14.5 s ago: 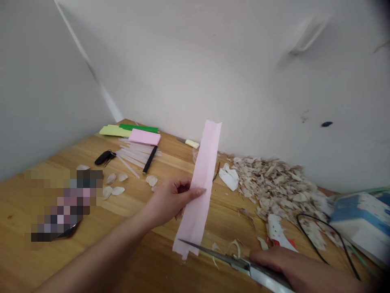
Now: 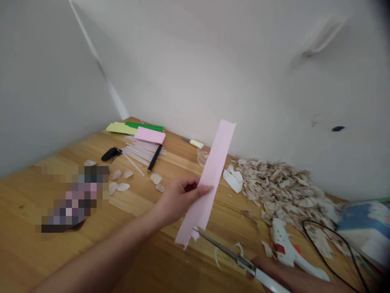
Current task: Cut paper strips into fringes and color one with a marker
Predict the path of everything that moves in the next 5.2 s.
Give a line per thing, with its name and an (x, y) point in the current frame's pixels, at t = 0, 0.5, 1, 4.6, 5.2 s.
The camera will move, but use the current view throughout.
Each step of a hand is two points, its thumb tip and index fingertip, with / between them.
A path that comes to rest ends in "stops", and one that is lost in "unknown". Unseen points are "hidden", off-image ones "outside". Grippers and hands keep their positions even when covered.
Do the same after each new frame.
pink paper strip: (208, 184) (209, 190) (211, 192) (204, 196) (185, 218)
silver scissors: hidden hidden (247, 258) (267, 209) (227, 217)
left hand: (212, 187)/(205, 197) (213, 190)/(203, 201) (215, 193)/(202, 204) (212, 185)/(207, 199) (197, 218)/(192, 225)

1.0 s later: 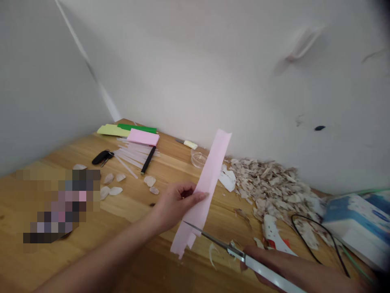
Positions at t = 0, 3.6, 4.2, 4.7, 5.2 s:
pink paper strip: (204, 192) (197, 196) (179, 220) (163, 234) (158, 247)
silver scissors: (239, 256) (256, 206) (220, 216) (208, 231) (211, 218)
left hand: (207, 193)/(194, 204) (204, 185)/(199, 199) (191, 219)/(186, 226) (172, 239)/(173, 243) (171, 253)/(172, 257)
right hand: outside/(242, 250) (241, 220)/(234, 218) (220, 235)/(223, 227) (219, 249)/(218, 234) (209, 273)/(196, 262)

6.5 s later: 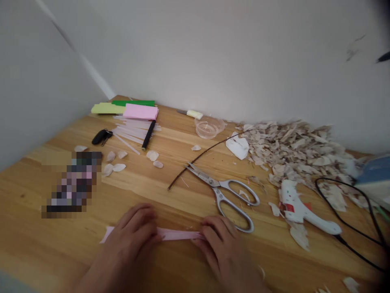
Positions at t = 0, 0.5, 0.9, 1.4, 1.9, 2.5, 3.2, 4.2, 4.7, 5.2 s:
pink paper strip: (160, 234) (160, 232) (163, 230) (175, 215) (174, 214) (180, 180) (180, 189) (184, 184) (183, 185) (181, 185)
left hand: (157, 234)/(160, 234) (158, 231)/(156, 228) outside/(193, 242) (179, 240)/(194, 220) (169, 209)/(181, 201) (190, 191)/(192, 179) (186, 191)/(191, 192) (187, 190)/(191, 187) (185, 183)/(186, 185) (185, 186)/(190, 182)
right hand: (200, 235)/(198, 236) (201, 231)/(198, 235) (203, 233)/(199, 236) (210, 225)/(206, 231) (208, 231)/(215, 206) (218, 181)/(217, 175) (225, 195)/(214, 191) (217, 199)/(207, 193) (217, 194)/(212, 194) (214, 192)/(213, 194)

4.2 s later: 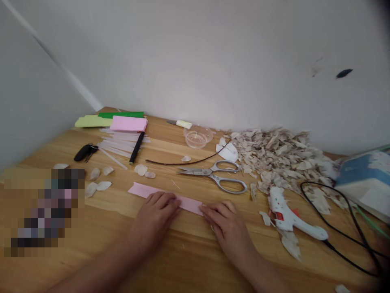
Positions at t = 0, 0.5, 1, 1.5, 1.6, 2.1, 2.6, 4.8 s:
pink paper strip: (174, 200) (174, 201) (171, 201) (172, 202) (173, 203) (171, 203) (171, 201) (166, 214)
left hand: (177, 207)/(182, 202) (176, 199)/(177, 200) (176, 202)/(181, 197) (196, 258)/(203, 219) (195, 258)/(203, 221) (195, 255)/(205, 217) (186, 261)/(187, 213) (182, 221)/(193, 215)
right hand: (209, 214)/(199, 208) (208, 208)/(204, 208) (205, 206)/(205, 208) (215, 204)/(210, 201) (229, 204)/(223, 196) (212, 228)/(200, 213) (210, 225)/(200, 211) unknown

